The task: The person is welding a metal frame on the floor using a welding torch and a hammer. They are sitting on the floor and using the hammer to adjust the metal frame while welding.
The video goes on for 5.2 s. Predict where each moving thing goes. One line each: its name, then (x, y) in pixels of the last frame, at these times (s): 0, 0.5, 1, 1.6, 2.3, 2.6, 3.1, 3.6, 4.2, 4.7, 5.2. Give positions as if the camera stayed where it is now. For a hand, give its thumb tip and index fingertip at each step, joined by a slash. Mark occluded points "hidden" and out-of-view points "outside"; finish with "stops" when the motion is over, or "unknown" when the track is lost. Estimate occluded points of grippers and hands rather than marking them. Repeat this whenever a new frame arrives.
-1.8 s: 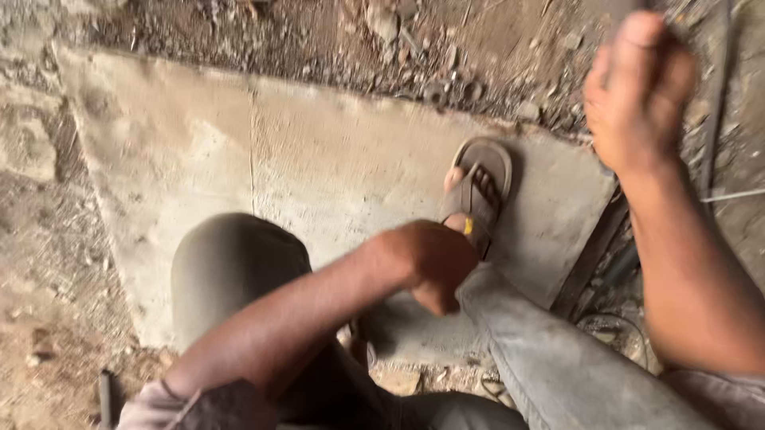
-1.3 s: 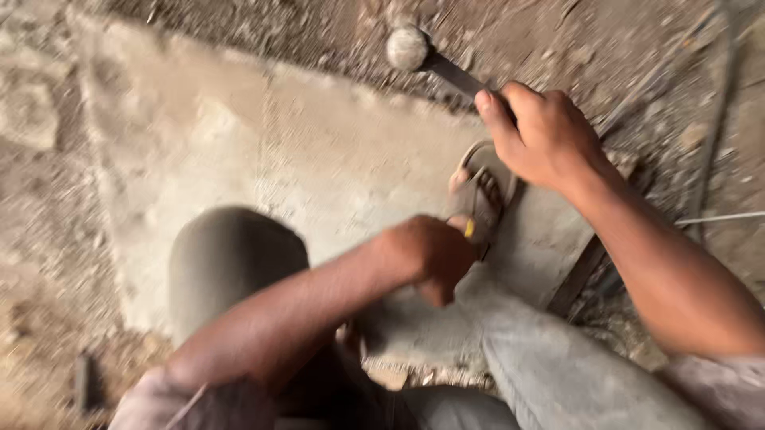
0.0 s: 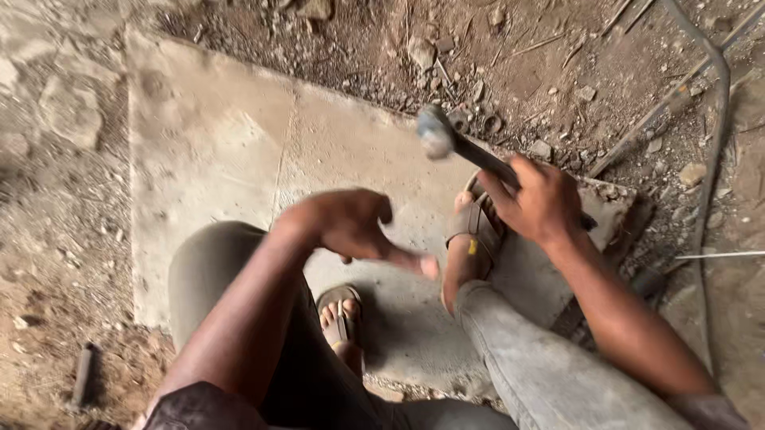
hammer with flat metal handle: (484, 159) (497, 226) (563, 218) (566, 221) (580, 223) (585, 224) (582, 221) (595, 225) stops
black and orange welding electrode holder: (647, 283) (647, 283) (647, 283) (756, 306) outside outside outside outside outside outside outside
left hand: (426, 276)/(368, 246) (485, 204)/(487, 206) (519, 251)/(526, 237) (532, 271)/(546, 254) (554, 281)/(573, 259) (562, 285)/(562, 271) (581, 270)/(559, 264) (604, 282)/(583, 282) (620, 299)/(605, 291) (617, 299)/(608, 296) (615, 296)/(609, 289)
right hand: (483, 179)/(510, 175) (503, 240)/(536, 226) (673, 307)/(682, 314) (628, 328)/(665, 341) (696, 327)/(733, 325) (688, 338)/(738, 312) (747, 364)/outside (730, 326)/outside (721, 306)/outside (722, 309)/outside (714, 303)/outside

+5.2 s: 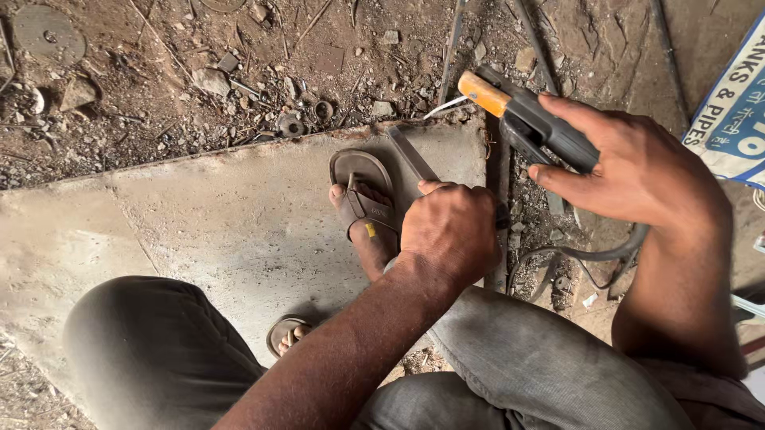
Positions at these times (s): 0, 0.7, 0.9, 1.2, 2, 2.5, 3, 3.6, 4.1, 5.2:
black and orange welding electrode holder: (534, 122) (537, 122) (539, 122) (540, 125) (549, 119) (549, 125) (530, 134) (536, 156) (526, 150) (531, 150)
left hand: (476, 226)/(471, 220) (476, 225)/(472, 221) (475, 227)/(472, 227) (475, 228)/(473, 223) (476, 227)/(472, 224) (476, 230)/(473, 213) (482, 222)/(466, 217) (503, 217)/(471, 218) stops
right hand: (545, 179)/(552, 101) (540, 181)/(548, 91) (543, 182)/(555, 98) (545, 180)/(558, 97) (551, 180)/(570, 95) (546, 179)/(573, 97) (534, 191)/(561, 109) (522, 209)/(563, 133) (522, 196)/(558, 128) (525, 198)/(557, 137)

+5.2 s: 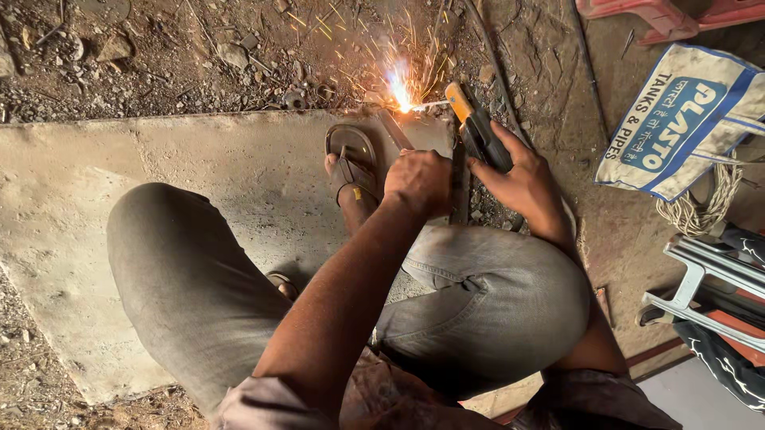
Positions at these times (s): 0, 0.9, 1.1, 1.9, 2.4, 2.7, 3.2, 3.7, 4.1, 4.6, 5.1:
hammer with flat metal handle: (404, 142) (402, 144) (402, 143) (402, 142) (401, 139) (403, 146) (399, 146) (392, 151) (398, 150) (404, 150) (400, 161)
black and orange welding electrode holder: (479, 130) (477, 130) (485, 126) (474, 129) (506, 154) (477, 150) (474, 152) (470, 156) (470, 154) (485, 143) (488, 135)
left hand: (456, 183)/(440, 182) (456, 187)/(440, 181) (458, 193)/(439, 181) (453, 185)/(437, 180) (440, 196)/(434, 179) (431, 203)/(429, 188) (432, 203)/(435, 186) (448, 202)/(434, 192) (448, 199)/(436, 194) (440, 199)/(436, 188) (422, 196)/(412, 189)
right hand: (475, 166)/(499, 123) (472, 167)/(499, 118) (477, 164)/(504, 118) (471, 165)/(495, 117) (503, 176)/(507, 169) (471, 185)/(495, 146) (465, 186)/(490, 150) (462, 190)/(488, 153) (464, 191)/(486, 150) (473, 181)/(503, 142) (475, 167)/(508, 129)

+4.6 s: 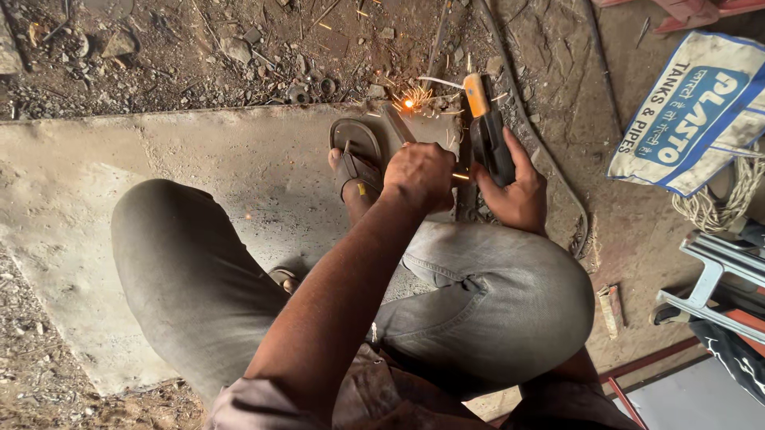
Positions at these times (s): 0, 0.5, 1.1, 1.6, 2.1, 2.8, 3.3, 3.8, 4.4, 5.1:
hammer with flat metal handle: (405, 136) (400, 149) (399, 110) (391, 105) (388, 116) (381, 132) (377, 127) (370, 138) (369, 137) (369, 143)
black and orange welding electrode holder: (490, 129) (492, 121) (521, 163) (528, 114) (508, 110) (470, 108) (465, 109) (468, 104) (463, 114) (459, 109)
left hand: (442, 187)/(439, 176) (423, 185)/(413, 177) (416, 137)/(402, 133) (416, 134)/(409, 138) (405, 135)/(400, 141) (404, 165)/(382, 150) (402, 158)/(385, 153) (382, 156)/(373, 159) (378, 158)/(377, 165) (390, 172)/(387, 176)
right hand: (477, 169)/(509, 128) (479, 155)/(514, 114) (501, 198)/(536, 171) (513, 160)/(552, 115) (502, 154)/(529, 95) (476, 141)/(488, 106) (469, 143)/(480, 103) (472, 137)/(484, 99) (471, 146)/(478, 110) (465, 143)/(475, 104)

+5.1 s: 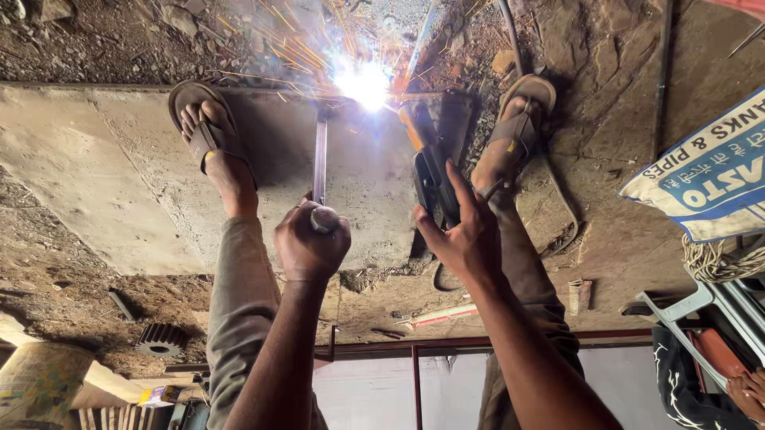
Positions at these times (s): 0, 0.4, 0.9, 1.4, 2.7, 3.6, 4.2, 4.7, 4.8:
hammer with flat metal handle: (320, 173) (320, 174) (322, 174) (319, 176) (248, 212) (289, 172) (272, 186) stops
black and orange welding electrode holder: (432, 165) (434, 163) (433, 164) (448, 155) (381, 232) (379, 205) (351, 188) (339, 176) (337, 174)
left hand: (332, 213)/(327, 218) (330, 216)/(324, 220) (334, 214)/(328, 216) (324, 210)/(324, 217) (269, 249)/(263, 243) (305, 202)/(299, 205) (277, 234)/(275, 213) (286, 241)/(277, 228) (287, 239)/(278, 231)
right hand: (418, 212)/(454, 162) (418, 209)/(457, 160) (419, 211)/(454, 161) (428, 197)/(469, 148) (359, 282)/(409, 225) (354, 250)/(401, 191) (333, 242)/(377, 191) (318, 228)/(367, 177) (320, 228)/(367, 176)

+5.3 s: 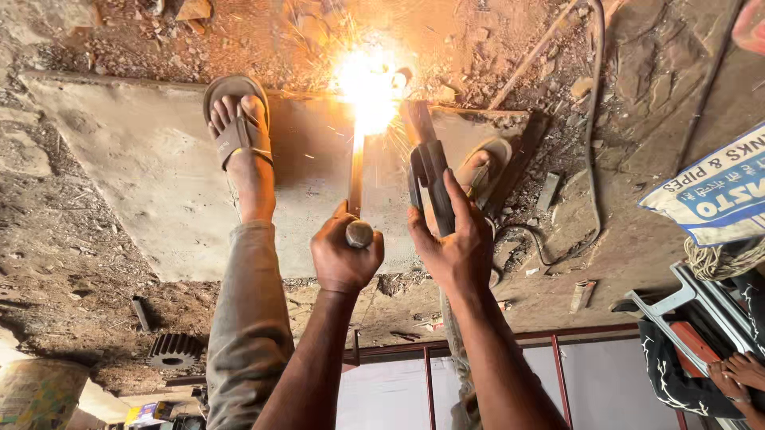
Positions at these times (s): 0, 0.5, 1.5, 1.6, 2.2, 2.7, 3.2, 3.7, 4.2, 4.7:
black and orange welding electrode holder: (428, 167) (428, 167) (438, 158) (430, 160) (431, 161) (440, 153) (427, 160) (428, 161) (428, 163) (435, 157)
left hand: (374, 230)/(362, 231) (374, 226)/(363, 228) (367, 219)/(363, 227) (365, 220)/(360, 226) (377, 223)/(362, 225) (369, 218)/(362, 209) (373, 218)/(364, 221) stops
right hand: (411, 213)/(453, 170) (410, 214)/(451, 170) (414, 205)/(459, 164) (412, 207)/(454, 165) (415, 204)/(454, 169) (417, 194)/(458, 153) (408, 204)/(450, 166) (412, 201)/(449, 171) (412, 202)/(449, 170) (412, 196)/(455, 163)

